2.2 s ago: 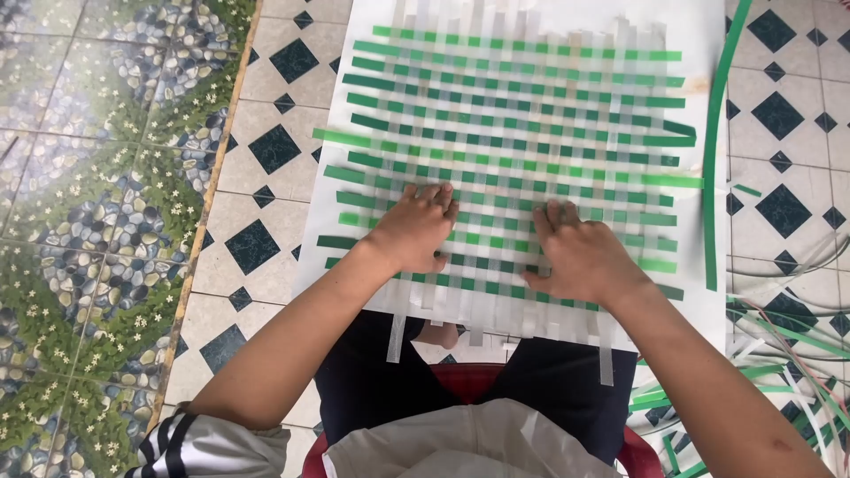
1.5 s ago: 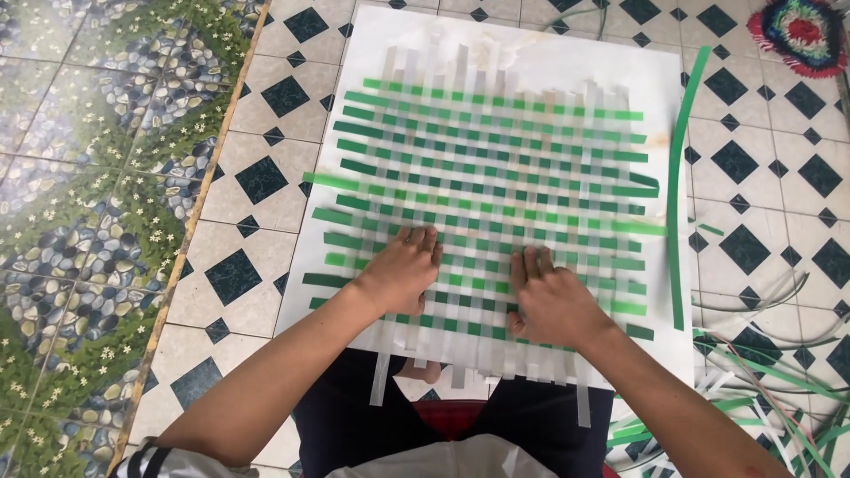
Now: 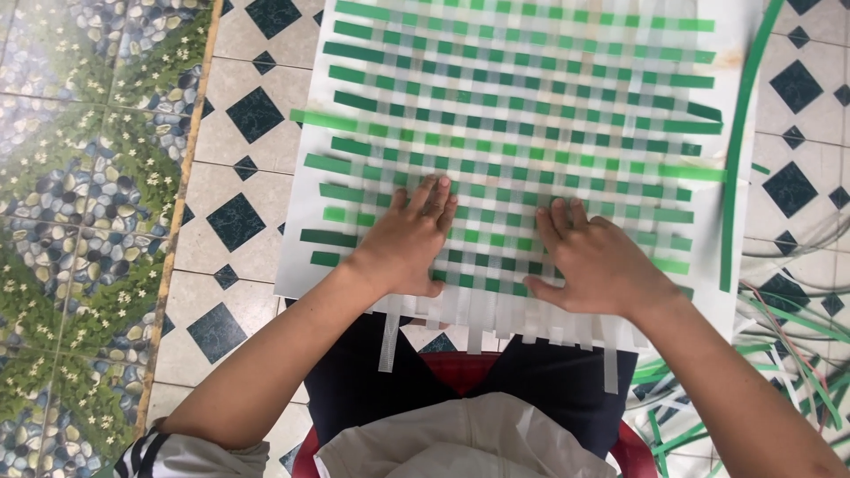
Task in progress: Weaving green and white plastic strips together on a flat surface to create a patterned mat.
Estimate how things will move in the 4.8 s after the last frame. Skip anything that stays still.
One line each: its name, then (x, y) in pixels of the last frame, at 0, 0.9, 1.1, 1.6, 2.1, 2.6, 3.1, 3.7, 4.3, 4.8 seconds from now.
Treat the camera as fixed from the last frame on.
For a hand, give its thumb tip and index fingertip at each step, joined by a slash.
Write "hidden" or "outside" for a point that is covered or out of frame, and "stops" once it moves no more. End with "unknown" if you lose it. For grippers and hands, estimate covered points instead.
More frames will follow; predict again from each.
left hand: (435, 291)/(452, 202) (438, 289)/(452, 200) (438, 290)/(452, 201) (442, 213)/(443, 202) (434, 206)/(446, 204) (432, 203)/(446, 208) (452, 211)/(452, 200) (463, 193)/(460, 184) (455, 191)/(461, 176) (456, 191)/(458, 185)
right hand: (527, 287)/(541, 213) (600, 309)/(576, 232) (600, 310)/(577, 236) (564, 246)/(566, 184) (543, 231)/(526, 183) (540, 229)/(528, 193) (538, 229)/(540, 189) (526, 197)/(542, 163) (544, 186)/(546, 174) (543, 188)/(546, 174)

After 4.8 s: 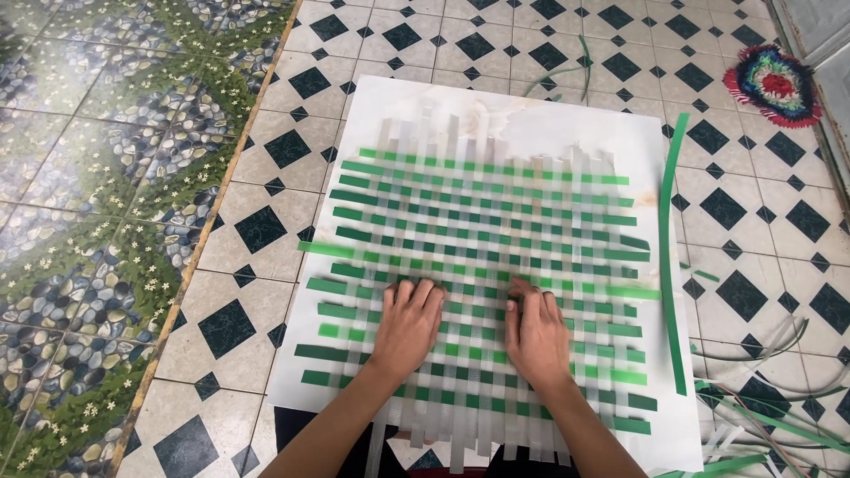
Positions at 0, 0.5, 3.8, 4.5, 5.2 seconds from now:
woven green and white plastic strip mat: (481, 274) (482, 274) (431, 244) (491, 279) (491, 276)
left hand: (439, 304)/(441, 299) (434, 310)/(444, 296) (444, 308)/(441, 279) (435, 307)/(443, 259) (447, 297)/(461, 268)
right hand: (511, 302)/(513, 290) (544, 299)/(540, 279) unknown

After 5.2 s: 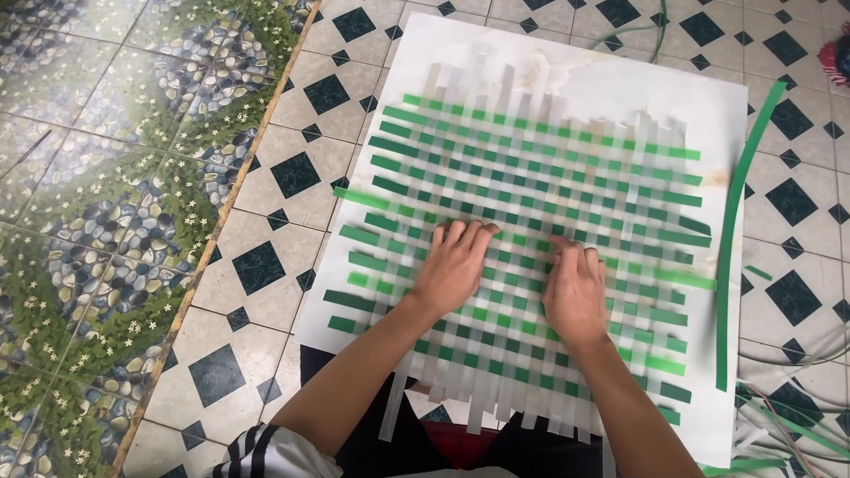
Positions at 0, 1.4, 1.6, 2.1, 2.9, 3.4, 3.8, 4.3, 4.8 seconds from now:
left hand: (476, 257)/(494, 229) (467, 242)/(490, 212) (469, 241)/(489, 217) (478, 239)/(481, 195) (486, 233)/(505, 188) (486, 222)/(501, 195) (486, 224)/(500, 179) (489, 224)/(507, 173) (492, 211)/(518, 169)
right hand: (562, 266)/(554, 240) (566, 248)/(569, 231) (565, 248)/(567, 230) (570, 249)/(581, 224) (548, 236)/(565, 205) (548, 227)/(558, 204) (559, 229)/(578, 193) (548, 231)/(563, 190) (536, 213)/(557, 181)

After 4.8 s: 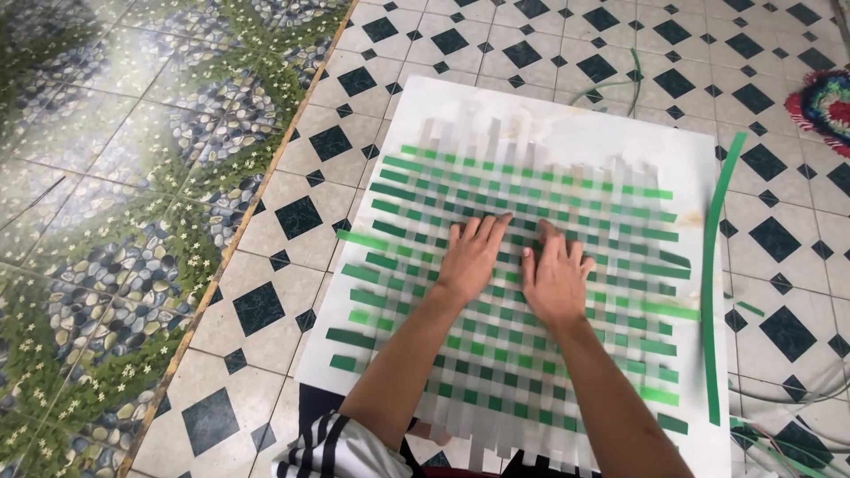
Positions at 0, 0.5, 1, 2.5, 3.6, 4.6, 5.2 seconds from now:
woven green and white plastic strip mat: (515, 279) (515, 278) (508, 275) (497, 276) (498, 281) (510, 277) (509, 278)
left hand: (485, 251)/(508, 213) (486, 253)/(506, 222) (491, 250)/(501, 204) (490, 246)/(502, 208) (497, 241)/(502, 214) (493, 227)/(502, 193) (497, 224)/(489, 179)
right hand: (526, 253)/(544, 223) (529, 250)/(545, 225) (531, 250)/(560, 217) (522, 244)/(565, 208) (518, 238)/(552, 206) (521, 233)/(544, 205) (538, 227)/(578, 201)

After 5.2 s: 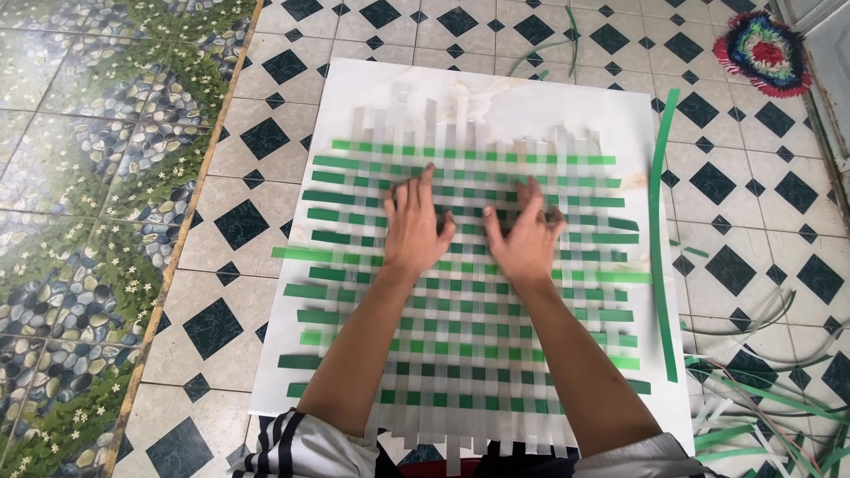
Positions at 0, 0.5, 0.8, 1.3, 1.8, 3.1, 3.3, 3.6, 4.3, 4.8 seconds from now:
left hand: (446, 214)/(431, 167) (464, 215)/(433, 164) (476, 228)/(450, 168) (473, 223)/(446, 173) (469, 212)/(435, 149) (467, 208)/(446, 146) (470, 208)/(439, 144) stops
right hand: (488, 211)/(525, 180) (522, 217)/(538, 180) (489, 217)/(508, 176) (480, 216)/(504, 171) (483, 201)/(524, 153) (477, 187)/(511, 144) (472, 189)/(514, 146) (472, 186)/(514, 152) (479, 181)/(513, 151) (479, 183)/(508, 157)

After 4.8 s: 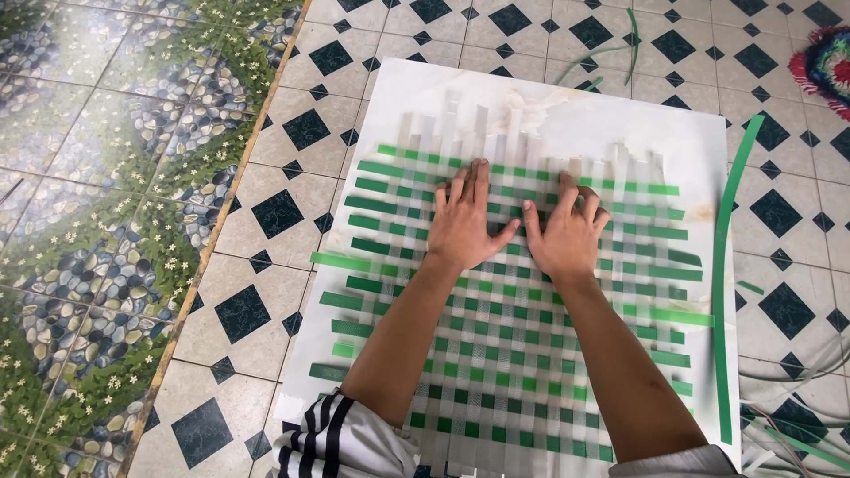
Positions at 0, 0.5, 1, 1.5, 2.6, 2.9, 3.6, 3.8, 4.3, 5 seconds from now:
woven green and white plastic strip mat: (514, 288) (515, 287) (515, 288) (514, 287) (504, 294) (509, 322) (515, 376) (518, 389) (509, 375) (507, 388)
left hand: (518, 223)/(485, 162) (517, 218)/(483, 171) (516, 217)/(483, 162) (515, 215)/(480, 166) (507, 212)/(487, 174) (482, 296)/(460, 240) outside/(445, 434) outside/(450, 423) outside/(450, 425) outside/(447, 464)
right hand: (529, 203)/(564, 178) (529, 202)/(564, 181) (529, 203)/(561, 184) (531, 202)/(564, 179) (594, 246)/(598, 230) (554, 448)/(570, 397) outside/(583, 460) outside outside outside

